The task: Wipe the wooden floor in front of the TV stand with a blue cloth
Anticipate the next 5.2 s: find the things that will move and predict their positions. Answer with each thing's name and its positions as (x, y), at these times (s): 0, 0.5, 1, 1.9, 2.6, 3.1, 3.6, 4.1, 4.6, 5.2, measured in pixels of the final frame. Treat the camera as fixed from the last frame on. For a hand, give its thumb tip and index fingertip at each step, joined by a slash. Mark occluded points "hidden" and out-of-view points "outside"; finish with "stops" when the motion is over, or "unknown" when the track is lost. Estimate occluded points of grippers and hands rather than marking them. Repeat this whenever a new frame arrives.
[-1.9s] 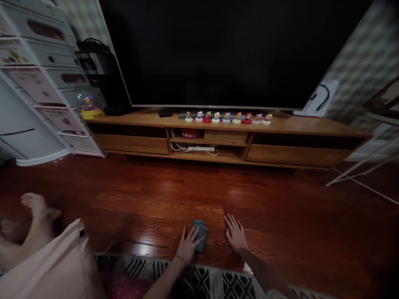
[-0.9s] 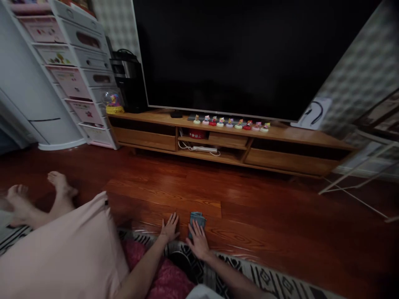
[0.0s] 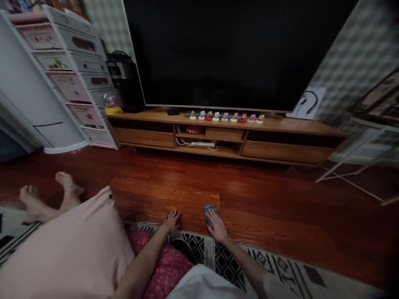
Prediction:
blue cloth: (211, 215) (208, 216) (225, 201) (204, 199) (228, 207) (224, 209) (221, 214) (231, 204) (200, 219) (229, 212)
right hand: (210, 225)/(205, 212) (206, 226)/(202, 214) (217, 206)/(218, 197) (198, 206)/(198, 197) (219, 211)/(222, 204) (219, 217)/(219, 207) (213, 221)/(215, 211) (224, 210)/(226, 202) (195, 229)/(196, 216) (220, 218)/(223, 209)

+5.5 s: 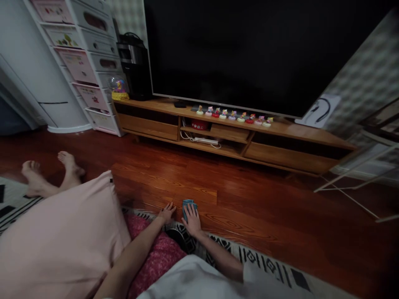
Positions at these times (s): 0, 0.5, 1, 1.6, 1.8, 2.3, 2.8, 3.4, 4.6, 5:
blue cloth: (190, 208) (224, 208) (186, 204) (187, 202) (183, 196) (133, 179) (175, 168) (168, 181) (171, 200) (171, 197)
left hand: (173, 222)/(176, 207) (174, 223)/(177, 208) (175, 218)/(179, 200) (188, 215)/(193, 202) (180, 203)/(188, 195) (139, 181)/(135, 175) (181, 175)/(181, 167) (171, 189)/(173, 180) (172, 209)/(175, 201) (171, 203)/(176, 196)
right hand: (184, 218)/(184, 206) (214, 210)/(220, 204) (189, 204)/(189, 196) (209, 207)/(207, 197) (209, 208)/(208, 197) (209, 211)/(208, 199) (210, 211)/(208, 198) (210, 209)/(208, 198) stops

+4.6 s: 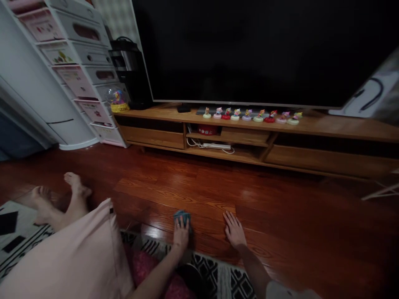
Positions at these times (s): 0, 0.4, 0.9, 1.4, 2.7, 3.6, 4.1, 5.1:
blue cloth: (182, 219) (181, 215) (188, 218) (198, 228) (182, 216) (198, 230) (194, 226) (197, 226)
left hand: (184, 231)/(187, 220) (182, 224)/(187, 214) (189, 229)/(194, 218) (197, 238)/(203, 229) (184, 225)/(187, 215) (201, 240)/(203, 231) (197, 236)/(200, 227) (192, 247)/(195, 220)
right hand: (228, 226)/(222, 213) (228, 226)/(222, 213) (229, 226)/(222, 213) (229, 227)/(222, 213) (228, 227)/(223, 213) (228, 227)/(223, 213) (228, 227)/(222, 213) (213, 234)/(206, 219)

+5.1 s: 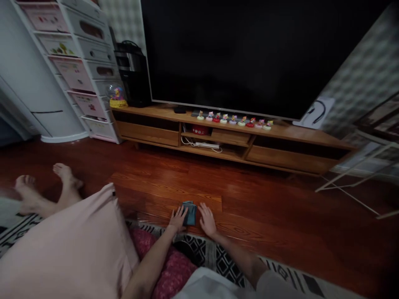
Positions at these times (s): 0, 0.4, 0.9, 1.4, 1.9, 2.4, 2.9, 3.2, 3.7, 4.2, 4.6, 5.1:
blue cloth: (189, 213) (190, 208) (201, 223) (199, 212) (205, 224) (207, 229) (206, 205) (206, 227) (202, 205) (196, 220) (197, 214) (215, 207)
left hand: (184, 230)/(187, 208) (175, 230)/(177, 212) (175, 233)/(178, 218) (176, 234)/(177, 218) stops
right hand: (202, 219)/(197, 207) (188, 221)/(184, 208) (203, 237)/(196, 224) (200, 224)/(194, 210) (202, 237)/(197, 221) (207, 244)/(198, 229) (200, 213)/(199, 202) (202, 236)/(198, 223) (195, 212)/(195, 202) (191, 231)/(188, 219) (193, 225)/(190, 213) (208, 213)/(209, 203)

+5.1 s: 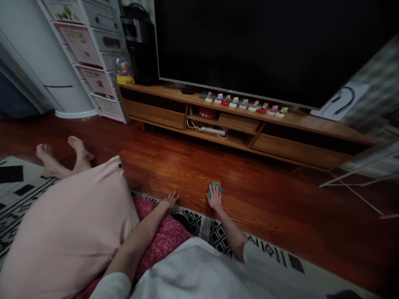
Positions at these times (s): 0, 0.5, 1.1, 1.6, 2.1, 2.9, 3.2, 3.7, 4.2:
blue cloth: (214, 189) (203, 204) (204, 207) (210, 187) (202, 194) (204, 191) (204, 194) (202, 187) (203, 206)
right hand: (207, 194)/(209, 186) (197, 213)/(195, 202) (198, 216)/(196, 204) (203, 193)/(203, 185) (196, 201)/(194, 192) (197, 198)/(197, 189) (197, 200)/(196, 190) (195, 194)/(195, 185) (197, 215)/(195, 203)

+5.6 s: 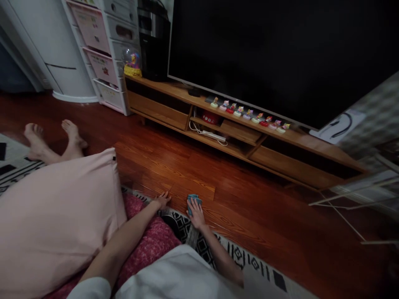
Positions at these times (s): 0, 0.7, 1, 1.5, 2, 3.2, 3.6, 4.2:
blue cloth: (194, 203) (192, 195) (190, 210) (187, 191) (188, 201) (204, 199) (204, 215) (193, 210)
right hand: (188, 211)/(187, 200) (185, 202)/(185, 192) (183, 220)/(182, 207) (181, 198)/(180, 188) (182, 209)/(181, 197) (198, 204)/(198, 195) (198, 223)/(197, 211) (187, 217)/(186, 205)

